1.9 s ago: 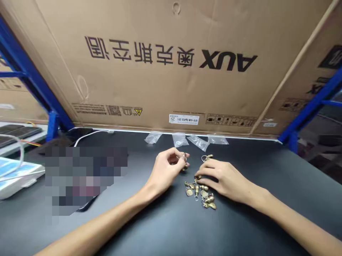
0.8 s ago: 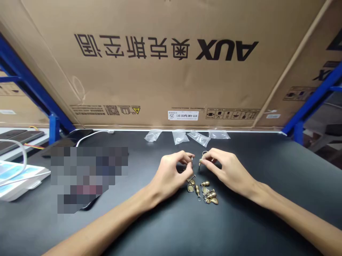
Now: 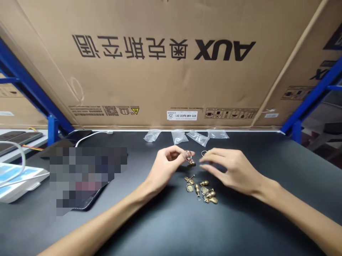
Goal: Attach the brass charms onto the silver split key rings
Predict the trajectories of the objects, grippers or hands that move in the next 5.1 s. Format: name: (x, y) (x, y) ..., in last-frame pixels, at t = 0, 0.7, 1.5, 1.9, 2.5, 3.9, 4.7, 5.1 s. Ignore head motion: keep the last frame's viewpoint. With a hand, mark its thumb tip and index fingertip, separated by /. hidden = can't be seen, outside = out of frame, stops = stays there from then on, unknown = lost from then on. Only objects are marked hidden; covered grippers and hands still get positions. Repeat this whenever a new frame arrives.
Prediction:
silver split key ring with brass charms: (189, 156) (190, 159) (194, 164) (195, 159) (198, 173) (198, 163) stops
silver split key ring: hidden hidden hidden hidden (168, 162) (179, 174) (195, 164) (198, 163)
brass gourd charm: (205, 183) (205, 163) (197, 167) (199, 163) hidden hidden hidden hidden
brass teardrop charm: (190, 181) (190, 181) (190, 181) (190, 181) hidden (194, 175) (197, 165) (199, 166)
left hand: (192, 153)/(191, 159) (193, 157)/(191, 163) (194, 166)/(196, 168) (196, 160)/(194, 164) (201, 169)/(200, 176) (177, 166)/(175, 172) (194, 164)/(194, 166) (201, 161)/(200, 167)
right hand: (205, 167)/(200, 166) (204, 165)/(205, 167) (203, 170)/(197, 170) (204, 164)/(204, 165) (205, 165)/(205, 168) (200, 176)/(195, 173) (199, 166)/(196, 169) (204, 159)/(200, 167)

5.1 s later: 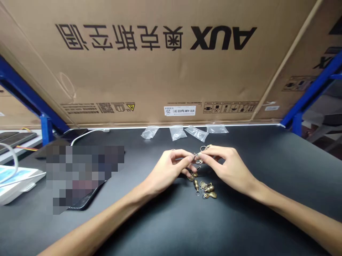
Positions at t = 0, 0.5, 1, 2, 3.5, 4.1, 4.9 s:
silver split key ring: (195, 159) (196, 160) (186, 152) (192, 160) (193, 158) (194, 161) (188, 158)
brass teardrop charm: (197, 162) (197, 164) (188, 159) hidden hidden hidden hidden
round brass charm: (191, 177) (191, 177) (191, 178) (194, 172) (194, 160) hidden hidden
left hand: (198, 157)/(198, 163) (198, 160)/(198, 165) (188, 153)/(189, 155) (192, 165)/(193, 169) (191, 159)/(192, 162) (194, 165)/(195, 171) (192, 157)/(192, 163)
right hand: (201, 155)/(198, 163) (200, 156)/(192, 159) (200, 171)/(196, 173) (200, 160)/(198, 163) (199, 158)/(199, 162) (198, 157)/(202, 164) (197, 161)/(191, 157)

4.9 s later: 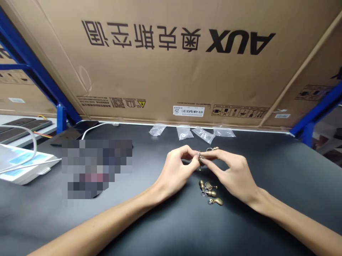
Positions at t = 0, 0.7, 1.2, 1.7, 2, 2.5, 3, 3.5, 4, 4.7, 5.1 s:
silver split key ring: (199, 156) (194, 151) (194, 152) (199, 157) (202, 159) (203, 161) (203, 159) (203, 160) (202, 160) (201, 157) (200, 160)
brass gourd charm: (202, 185) (202, 185) (204, 177) (209, 162) (207, 159) (205, 164) hidden hidden hidden hidden hidden
left hand: (201, 156)/(200, 162) (196, 148)/(195, 153) (196, 149)/(196, 155) (199, 160)/(199, 165) (202, 163)/(201, 169) (202, 166)/(202, 172) (200, 165)/(201, 169) (201, 166)/(202, 172) (200, 164)/(200, 168) (201, 156)/(199, 159) (199, 156)/(200, 162)
right hand: (205, 161)/(200, 156) (210, 176)/(202, 172) (207, 178)/(203, 179) (209, 160)/(205, 160) (210, 159)/(206, 157) (206, 164)/(202, 161) (204, 165)/(203, 165) (206, 161)/(204, 162) (204, 164)/(202, 163) (208, 163)/(206, 160) (209, 159)/(207, 158)

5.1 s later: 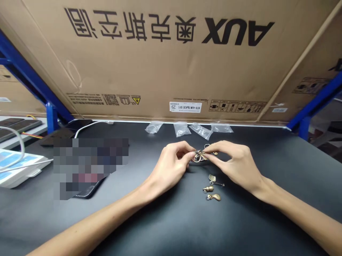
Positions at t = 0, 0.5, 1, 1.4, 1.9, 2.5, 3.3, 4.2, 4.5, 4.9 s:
silver split key ring: (197, 156) (205, 159) (210, 164) (215, 169) stops
silver split key ring: hidden hidden (183, 148) (203, 154) (205, 157) (195, 150) (197, 154) (197, 157) (192, 148) (195, 151)
round brass charm: (212, 178) (212, 178) (212, 178) (212, 178) (212, 178) (212, 178) (207, 163) (200, 161) (194, 155) hidden
left hand: (196, 153)/(198, 158) (184, 145)/(188, 144) (180, 153)/(182, 158) (205, 157)/(206, 160) (206, 161)/(208, 168) (195, 158)/(196, 160) (195, 161)/(198, 163) (196, 162)/(198, 166) (192, 150)/(192, 154) (194, 153)/(195, 157)
right hand: (207, 156)/(204, 154) (214, 155)/(210, 153) (208, 163)/(203, 161) (207, 155)/(205, 154) (209, 155)/(204, 157) (213, 170)/(212, 172) (209, 164)/(205, 166) (207, 167)/(200, 165) (207, 176)/(204, 175) (210, 184)/(209, 187)

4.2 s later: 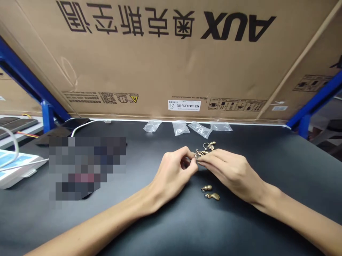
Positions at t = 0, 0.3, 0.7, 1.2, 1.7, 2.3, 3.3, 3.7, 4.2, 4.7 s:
silver split key ring: (195, 156) (190, 147) (193, 150) (196, 153) (198, 154) (199, 154) (198, 154) (190, 146) (192, 150) (198, 156)
round brass charm: (198, 160) (192, 154) hidden hidden hidden hidden hidden hidden hidden hidden
brass gourd charm: (208, 188) (208, 188) (204, 182) (202, 158) (201, 156) (201, 155) (199, 158) hidden hidden hidden
brass teardrop charm: (215, 196) (215, 196) (215, 196) (215, 196) (215, 196) (215, 196) (215, 196) (215, 196) (205, 165) (203, 160)
left hand: (194, 161)/(196, 165) (190, 149)/(190, 153) (193, 152)/(193, 157) (196, 157)/(196, 163) (197, 161)/(198, 164) (196, 161)/(198, 164) (197, 160)/(198, 161) (190, 145)/(188, 152) (194, 150)/(191, 156) (197, 163)/(200, 166)
right hand: (206, 166)/(198, 164) (205, 175)/(202, 175) (208, 183)/(208, 187) (202, 161)/(203, 160) (203, 156)/(203, 152) (203, 158)/(204, 152) (202, 162)/(199, 157) (207, 176)/(204, 173) (206, 165)/(203, 167) (206, 160)/(203, 162)

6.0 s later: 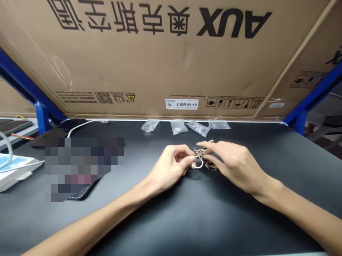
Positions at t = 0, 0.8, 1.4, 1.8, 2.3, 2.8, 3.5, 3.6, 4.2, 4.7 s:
silver split key ring with brass charms: (198, 154) (198, 154) (191, 154) stops
silver split key ring: (198, 162) (184, 168) stops
brass teardrop charm: (199, 154) (194, 167) stops
left hand: (198, 157)/(197, 165) (186, 161)/(189, 160) (182, 160)/(191, 160) (169, 137)/(162, 147) (168, 144)/(161, 150) (169, 144)/(162, 151) stops
right hand: (207, 156)/(199, 145) (209, 147)/(204, 141) (213, 147)/(207, 147) (224, 129)/(222, 138) (216, 137)/(226, 148) stops

